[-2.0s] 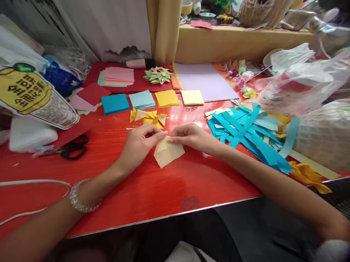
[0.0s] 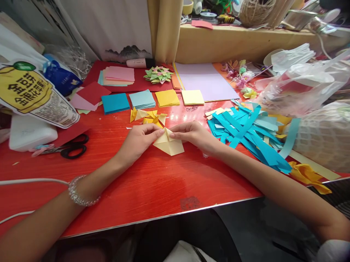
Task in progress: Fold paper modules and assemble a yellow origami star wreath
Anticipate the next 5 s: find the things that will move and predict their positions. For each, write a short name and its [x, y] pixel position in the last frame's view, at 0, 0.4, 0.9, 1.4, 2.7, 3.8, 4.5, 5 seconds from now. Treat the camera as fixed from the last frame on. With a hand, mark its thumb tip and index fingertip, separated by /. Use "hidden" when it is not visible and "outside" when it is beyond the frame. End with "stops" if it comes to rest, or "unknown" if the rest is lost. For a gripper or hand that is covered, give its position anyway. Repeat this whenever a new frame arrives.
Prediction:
pale yellow origami paper: [169, 143] [170, 144] [170, 145] [170, 135] [168, 129] [172, 136] [171, 141] [164, 132]
left hand: [164, 130]/[165, 136] [166, 130]/[167, 137] [163, 126]/[164, 138] [160, 124]/[157, 133] [163, 128]/[163, 122] [164, 127]/[169, 123] [168, 131]/[166, 135] [159, 124]/[160, 127]
right hand: [170, 135]/[163, 135] [170, 137]/[166, 137] [169, 139]/[165, 132] [174, 126]/[177, 133] [174, 126]/[167, 127] [174, 126]/[172, 128] [172, 130]/[169, 132] [169, 133]/[163, 133]

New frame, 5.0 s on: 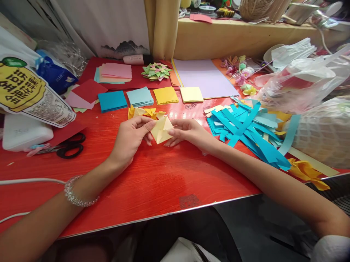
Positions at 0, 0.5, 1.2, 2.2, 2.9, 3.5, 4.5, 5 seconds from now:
pale yellow origami paper: [162, 130] [167, 129] [167, 128] [167, 128] [167, 131] [165, 131] [159, 137] [164, 134]
left hand: [157, 122]/[158, 125] [164, 126]/[164, 127] [165, 131]/[163, 123] [163, 129]/[159, 128] [158, 127]/[163, 125] [162, 128]/[162, 115] [164, 128]/[161, 133] [165, 131]/[163, 134]
right hand: [167, 131]/[162, 131] [172, 128]/[167, 127] [173, 128]/[166, 127] [172, 128]/[164, 125] [176, 129]/[167, 126] [169, 134]/[168, 124] [167, 134]/[166, 138] [169, 131]/[168, 134]

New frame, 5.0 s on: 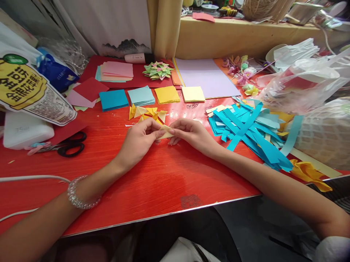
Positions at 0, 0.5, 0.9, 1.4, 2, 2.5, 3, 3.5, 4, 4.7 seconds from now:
pale yellow origami paper: [166, 133] [167, 129] [167, 128] [168, 127] [171, 127] [168, 126] [167, 128] [169, 128] [168, 128] [166, 129]
left hand: [167, 130]/[164, 133] [163, 127]/[166, 124] [163, 128]/[165, 124] [163, 125]/[165, 122] [169, 128]/[168, 130] [164, 127]/[167, 122] [164, 125]/[167, 124] [167, 128]/[165, 128] [164, 127]/[163, 122] [166, 127]/[167, 124]
right hand: [171, 131]/[169, 134] [175, 125]/[173, 123] [175, 125]/[172, 124] [176, 125]/[173, 126] [176, 125]/[172, 124] [175, 125]/[172, 122] [175, 127]/[171, 125] [175, 126]/[171, 127] [171, 129]/[171, 133] [169, 133]/[169, 137]

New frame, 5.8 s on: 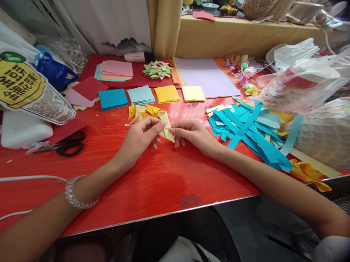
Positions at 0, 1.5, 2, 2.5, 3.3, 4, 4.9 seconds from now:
pale yellow origami paper: [166, 129] [172, 140] [159, 128] [165, 128] [169, 121] [137, 115] [129, 114]
left hand: [166, 123]/[165, 129] [169, 138]/[177, 129] [167, 126]/[168, 123] [163, 124]/[160, 136] [148, 108]/[151, 124] [145, 108]/[141, 119] [131, 101]/[134, 116]
right hand: [169, 130]/[171, 139] [170, 132]/[173, 148] [168, 132]/[162, 133] [170, 133]/[171, 145] [174, 126]/[173, 139] [165, 138]/[165, 144] [159, 119]/[161, 120]

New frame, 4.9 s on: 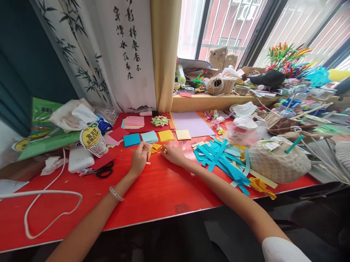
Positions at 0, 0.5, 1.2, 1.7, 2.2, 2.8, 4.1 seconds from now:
pale yellow origami paper: [147, 150] [147, 150] [161, 155] [161, 154] [162, 155] [162, 156] [162, 158]
golden yellow folded paper module: [156, 147] [156, 147] [169, 154] [170, 152] [172, 152] [171, 153] [173, 156]
left hand: [149, 144]/[150, 151] [151, 145]/[152, 148] [166, 154]/[163, 156] [162, 152]/[163, 157] [163, 156]/[162, 155] [163, 157]/[162, 156] [162, 156]/[162, 158]
right hand: [162, 152]/[163, 152] [162, 152]/[164, 151] [171, 149]/[173, 150] [167, 155]/[166, 157] [169, 155]/[167, 154] [169, 155]/[167, 157] [173, 157]/[168, 158]

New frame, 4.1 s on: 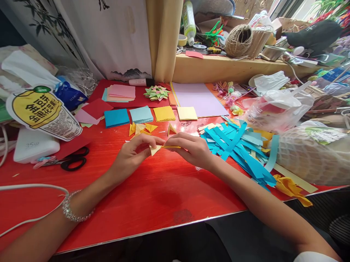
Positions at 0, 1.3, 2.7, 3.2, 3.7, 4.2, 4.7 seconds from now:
pale yellow origami paper: [155, 149] [155, 145] [156, 151] [157, 153] [157, 142] [158, 145] [159, 148]
golden yellow folded paper module: [172, 147] [172, 139] [170, 148] [169, 153] [170, 140] [170, 142] [170, 143]
left hand: [155, 146]/[156, 149] [159, 151]/[158, 144] [158, 153]/[162, 150] [154, 154]/[163, 149] [157, 143]/[158, 151] [158, 144]/[160, 153] [159, 145]/[160, 155]
right hand: [173, 148]/[164, 149] [167, 144]/[165, 148] [168, 149]/[163, 151] [170, 151]/[161, 152] [166, 142]/[169, 152] stops

